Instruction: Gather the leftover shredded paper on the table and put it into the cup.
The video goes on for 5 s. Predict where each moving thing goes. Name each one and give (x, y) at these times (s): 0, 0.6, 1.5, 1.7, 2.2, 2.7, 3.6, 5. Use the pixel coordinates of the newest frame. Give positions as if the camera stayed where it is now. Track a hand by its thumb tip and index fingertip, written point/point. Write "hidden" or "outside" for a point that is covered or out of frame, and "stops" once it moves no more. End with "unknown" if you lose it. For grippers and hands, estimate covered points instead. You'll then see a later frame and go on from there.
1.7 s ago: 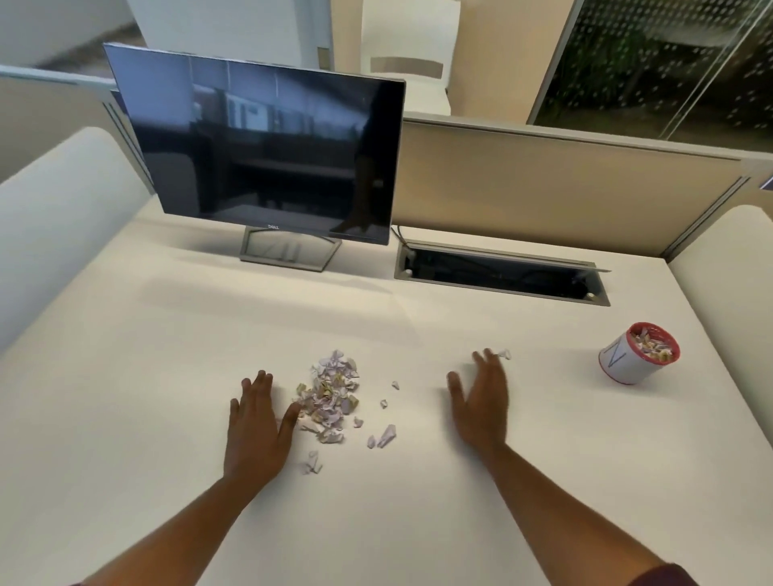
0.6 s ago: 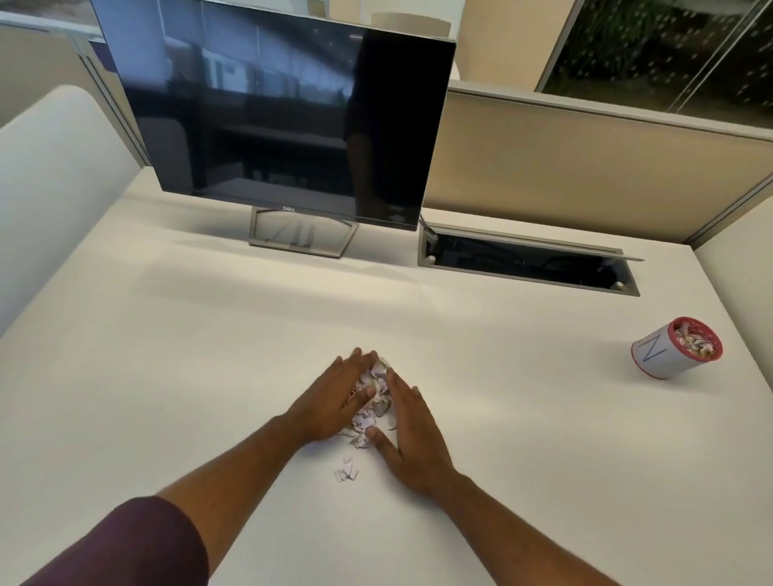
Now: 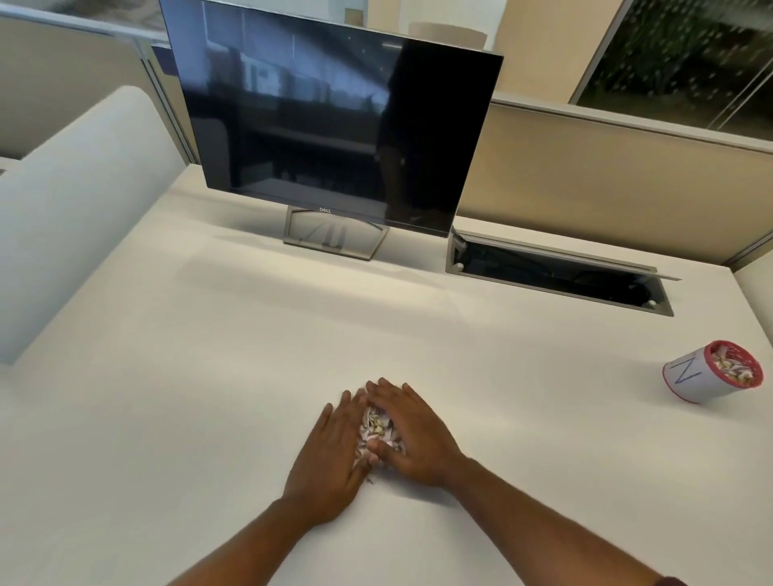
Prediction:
pile of shredded paper: (377, 430) (390, 433) (391, 428) (393, 427) (394, 428) (392, 402) stops
handful of shredded paper: hidden hidden hidden hidden hidden (435, 443) (721, 427) (772, 357)
handful of shredded paper: hidden hidden hidden hidden hidden (366, 422) (631, 391) (708, 341)
left hand: (373, 449)/(362, 398) (390, 472)/(367, 401) (371, 464)/(394, 435) (371, 466)/(390, 440) (376, 450)/(389, 434) (375, 426)/(386, 421) (645, 395)/(643, 393) (704, 345)/(719, 347)
right hand: (368, 434)/(370, 386) (390, 464)/(420, 409) (417, 465)/(386, 441) (415, 467)/(395, 440) (414, 458)/(410, 450) (427, 439)/(428, 431) (678, 411)/(673, 407) (735, 357)/(727, 357)

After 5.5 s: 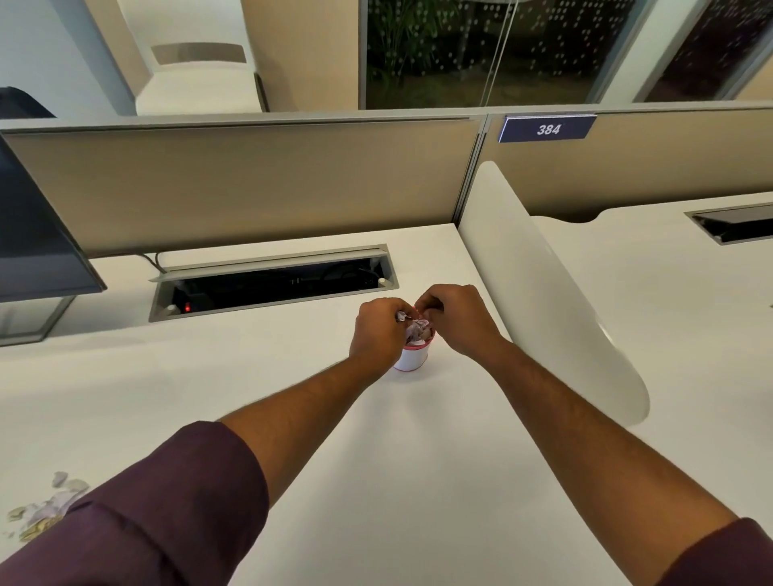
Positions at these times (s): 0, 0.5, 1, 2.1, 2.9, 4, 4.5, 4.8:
handful of shredded paper: (402, 317) (412, 321) (409, 332) hidden hidden hidden hidden hidden
left hand: (409, 322)/(411, 313) (413, 330)/(421, 314) (378, 316)/(401, 307) (424, 345)/(399, 304) (412, 350)/(403, 307) (400, 363)/(377, 305) (219, 438)/(209, 390) (80, 499)/(63, 450)
right hand: (436, 311)/(421, 309) (439, 318)/(429, 310) (425, 327)/(423, 318) (398, 361)/(394, 324) (403, 362)/(407, 354) (424, 331)/(412, 319) (328, 423)/(325, 401) (224, 497)/(249, 446)

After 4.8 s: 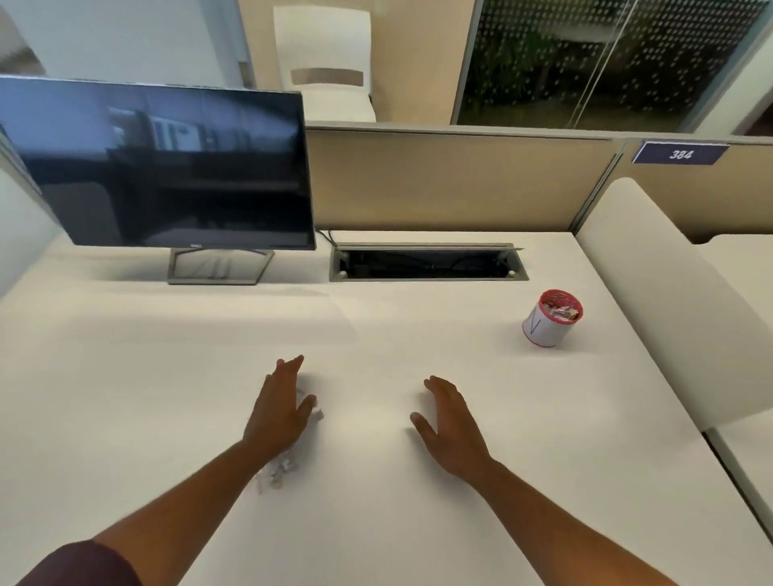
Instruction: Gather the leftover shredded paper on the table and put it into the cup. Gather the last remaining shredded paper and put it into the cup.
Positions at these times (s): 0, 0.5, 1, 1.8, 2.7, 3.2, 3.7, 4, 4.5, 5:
pile of shredded paper: (283, 459) (283, 459) (248, 464) (259, 461) (226, 469) (253, 440) (266, 446) (344, 410) (367, 424) (367, 424)
left hand: (310, 396)/(297, 359) (237, 442)/(221, 397) (238, 499)/(218, 434) (245, 479)/(233, 432) (198, 487)/(194, 444) (196, 488)/(194, 442) (199, 487)/(202, 444) (267, 459)/(266, 419) (315, 465)/(327, 441) (290, 458)/(298, 456)
right hand: (415, 413)/(428, 380) (290, 429)/(321, 384) (234, 444)/(241, 397) (252, 485)/(287, 423) (209, 486)/(207, 465) (247, 440)/(252, 437) (259, 445)/(268, 449) (340, 401)/(330, 420) (365, 411)/(356, 433) (363, 410)/(356, 435)

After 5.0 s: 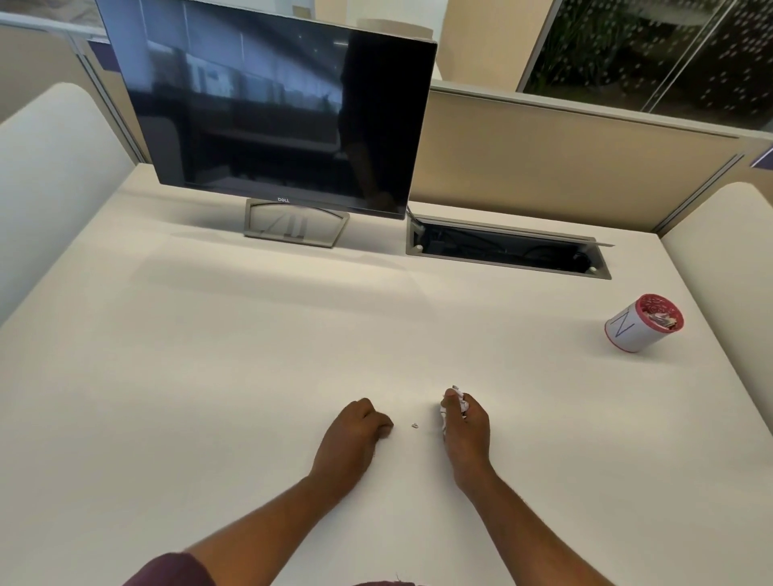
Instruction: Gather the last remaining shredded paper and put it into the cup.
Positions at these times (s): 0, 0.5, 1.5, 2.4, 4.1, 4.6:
pile of shredded paper: (455, 406) (458, 410) (457, 410) (411, 391) (552, 403) (636, 381)
left hand: (376, 429)/(385, 428) (375, 462)/(380, 440) (417, 428)/(416, 428) (401, 379)/(413, 373) (538, 343)/(544, 320) (620, 324)/(632, 331)
right hand: (452, 392)/(446, 416) (455, 393)/(449, 412) (456, 392)/(450, 411) (423, 366)/(404, 379) (567, 377)/(558, 365) (650, 348)/(660, 364)

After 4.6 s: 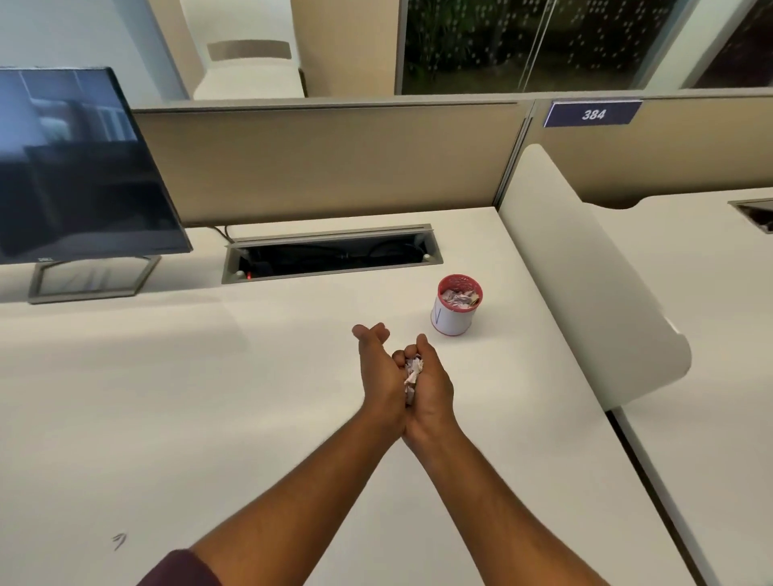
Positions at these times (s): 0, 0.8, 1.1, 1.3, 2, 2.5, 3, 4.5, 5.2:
pile of shredded paper: (413, 375) (483, 283) (459, 276) (454, 278) (459, 294) stops
small paper scrap: (120, 540) (120, 540) (120, 540) (120, 540) (120, 540) (120, 540) (120, 540) (459, 299) hidden
left hand: (365, 324)/(395, 325) (418, 260)/(439, 258) (448, 272)/(446, 262) (452, 284)/(453, 267) (396, 331)/(397, 304) (261, 418)/(271, 387) (98, 477)/(104, 442) (377, 350)/(366, 314) (477, 311)/(447, 277)
right hand: (414, 339)/(407, 357) (501, 249)/(492, 260) (474, 242)/(457, 261) (468, 251)/(450, 258) (500, 281)/(480, 273) (386, 379)/(375, 373) (170, 506)/(180, 465) (460, 313)/(460, 304) (465, 310)/(457, 300)

